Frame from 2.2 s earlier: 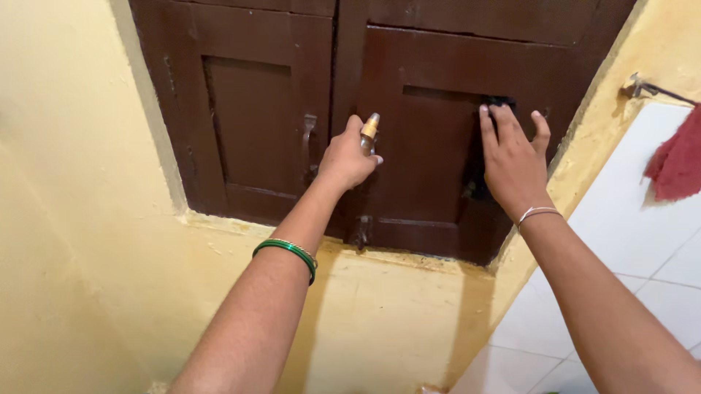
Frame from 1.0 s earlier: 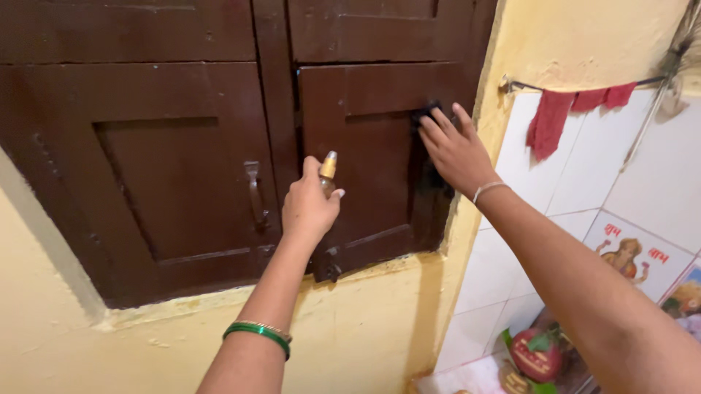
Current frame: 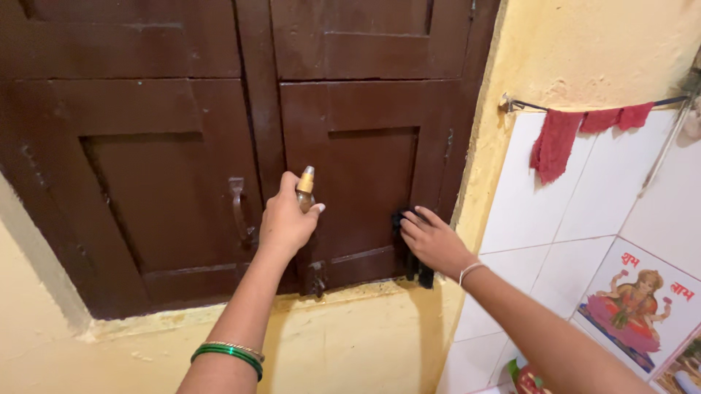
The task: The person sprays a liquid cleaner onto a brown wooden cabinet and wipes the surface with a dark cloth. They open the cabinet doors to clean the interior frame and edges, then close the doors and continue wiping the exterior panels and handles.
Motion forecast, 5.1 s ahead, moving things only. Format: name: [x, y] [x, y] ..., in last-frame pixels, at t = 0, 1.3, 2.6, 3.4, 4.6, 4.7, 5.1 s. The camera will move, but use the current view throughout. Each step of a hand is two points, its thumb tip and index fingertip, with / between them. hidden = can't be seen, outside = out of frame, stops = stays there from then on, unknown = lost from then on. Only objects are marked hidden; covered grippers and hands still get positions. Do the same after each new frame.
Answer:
small spray bottle with gold top: [306, 188] [306, 191] [347, 298] [346, 267] [302, 212] [301, 210] [304, 204]
dark blue cloth: [412, 247] [400, 265] [400, 293] [395, 286] [397, 260] [436, 281] [327, 299]
left hand: [321, 206]/[298, 190] [323, 206]/[300, 193] [363, 302]/[343, 274] [354, 268]/[341, 251] [314, 219]/[298, 208] stops
right hand: [417, 242]/[405, 227] [401, 261]/[394, 248] [403, 261]/[390, 245] [398, 260]/[389, 245] [402, 260]/[389, 243] [397, 268]/[386, 247] [349, 268]/[335, 257]

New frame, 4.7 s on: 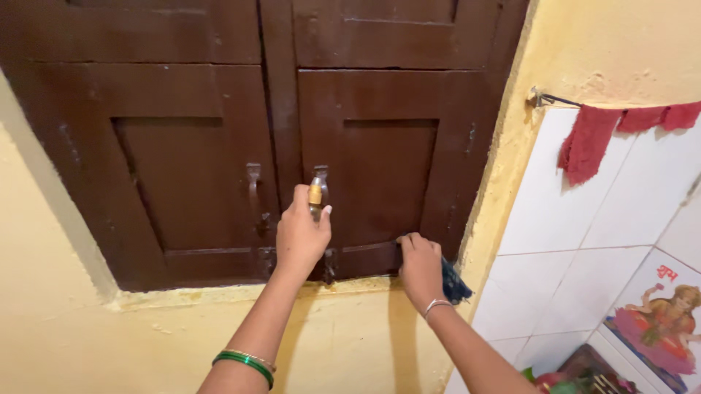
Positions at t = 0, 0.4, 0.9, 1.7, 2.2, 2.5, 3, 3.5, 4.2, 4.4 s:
dark blue cloth: [449, 279] [337, 289] [349, 208] [374, 221] [356, 255] [377, 229] [346, 242] [385, 200] [397, 242] [395, 228]
right hand: [410, 264]/[400, 242] [361, 260]/[348, 248] [363, 169]/[352, 149] [380, 206]/[368, 166] [354, 247]/[345, 217] [368, 213]/[346, 190] [352, 221]/[350, 187] [387, 185]/[404, 146] [397, 231]/[389, 200] [395, 215]/[399, 179]

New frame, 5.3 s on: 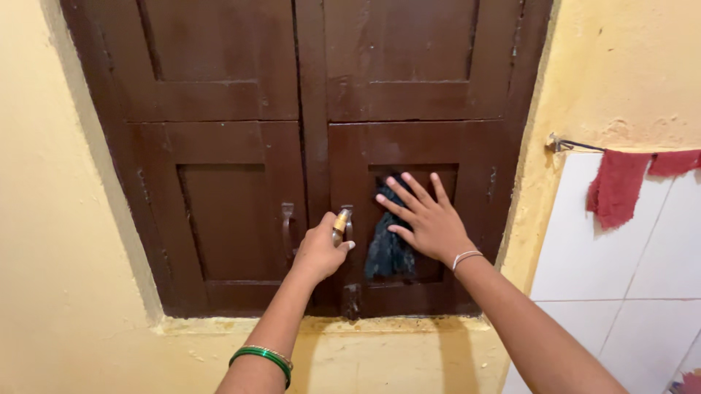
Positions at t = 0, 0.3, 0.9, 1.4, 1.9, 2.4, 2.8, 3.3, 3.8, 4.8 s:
dark blue cloth: [389, 235] [413, 232] [378, 268] [410, 229] [353, 185] [372, 202] [382, 208] [446, 255] [464, 273] [429, 312]
right hand: [392, 228]/[382, 193] [416, 227]/[424, 190] [375, 258]/[369, 223] [414, 217]/[424, 178] [353, 177]/[359, 134] [382, 188]/[380, 147] [402, 186]/[385, 152] [461, 259]/[474, 214] [473, 254]/[472, 229] [445, 303]/[442, 287]

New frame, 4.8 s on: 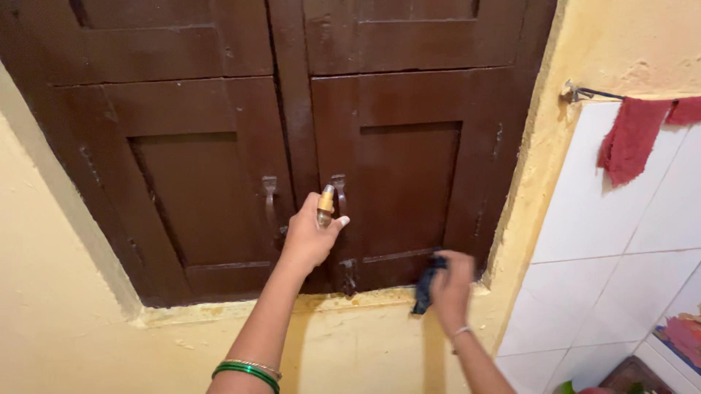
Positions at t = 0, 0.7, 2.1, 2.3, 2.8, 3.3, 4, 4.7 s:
dark blue cloth: [429, 282] [408, 295] [361, 287] [355, 272] [359, 295] [366, 302] [342, 273] [351, 285]
right hand: [446, 272]/[442, 255] [420, 284]/[414, 266] [370, 282]/[357, 259] [365, 246]/[356, 227] [370, 266]/[358, 250] [372, 289]/[360, 276] [336, 291]/[326, 280] [362, 262]/[342, 248]

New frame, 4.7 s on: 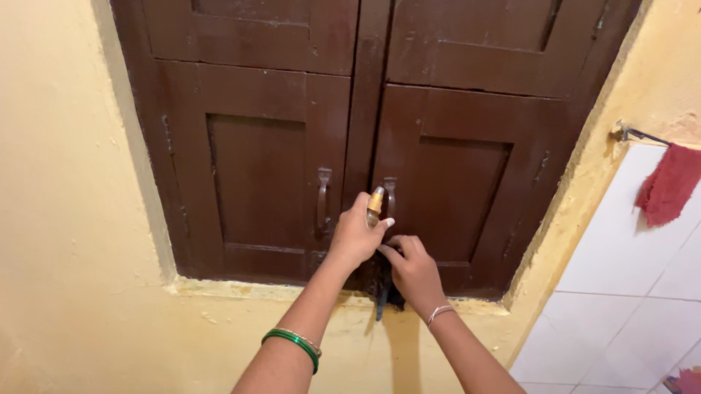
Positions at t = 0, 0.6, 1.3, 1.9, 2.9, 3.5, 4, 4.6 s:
small spray bottle with gold top: [375, 207] [319, 173] [329, 189] [330, 189] stops
dark blue cloth: [384, 282] [392, 252] [396, 220] [376, 198] [403, 193] [387, 245] [388, 245] [380, 271]
left hand: [390, 220]/[372, 211] [330, 187]/[312, 171] [330, 202]/[324, 181] [329, 201]/[323, 180] [331, 205]/[324, 182] stops
right hand: [397, 262]/[381, 245] [406, 220]/[390, 207] [397, 177]/[396, 176] [385, 179]/[377, 174] [407, 160]/[402, 152] [398, 205]/[399, 198] [408, 196]/[403, 189] [389, 245]/[393, 233]

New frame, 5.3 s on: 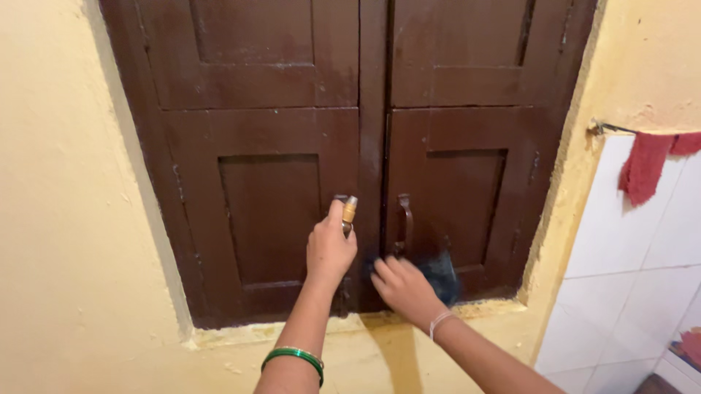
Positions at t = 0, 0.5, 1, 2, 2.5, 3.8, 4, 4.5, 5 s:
small spray bottle with gold top: [348, 216] [349, 214] [348, 215] [350, 215] [349, 214] [343, 216] [341, 217] [337, 220] [333, 219]
dark blue cloth: [432, 278] [397, 283] [402, 294] [394, 304] [486, 333] [465, 311] [500, 304] [517, 291] [562, 133]
left hand: [351, 230]/[342, 209] [351, 229]/[342, 209] [350, 229]/[342, 209] [351, 229]/[342, 208] [350, 228]/[341, 207] [346, 227]/[339, 211] [347, 228]/[337, 214] [344, 228]/[334, 218] [340, 232]/[328, 220]
right hand: [384, 287]/[379, 276] [406, 281]/[392, 271] [406, 287]/[388, 274] [396, 326]/[398, 322] [497, 305]/[499, 295] [474, 289]/[460, 269] [506, 292]/[501, 277] [524, 271]/[515, 261] [570, 98]/[565, 90]

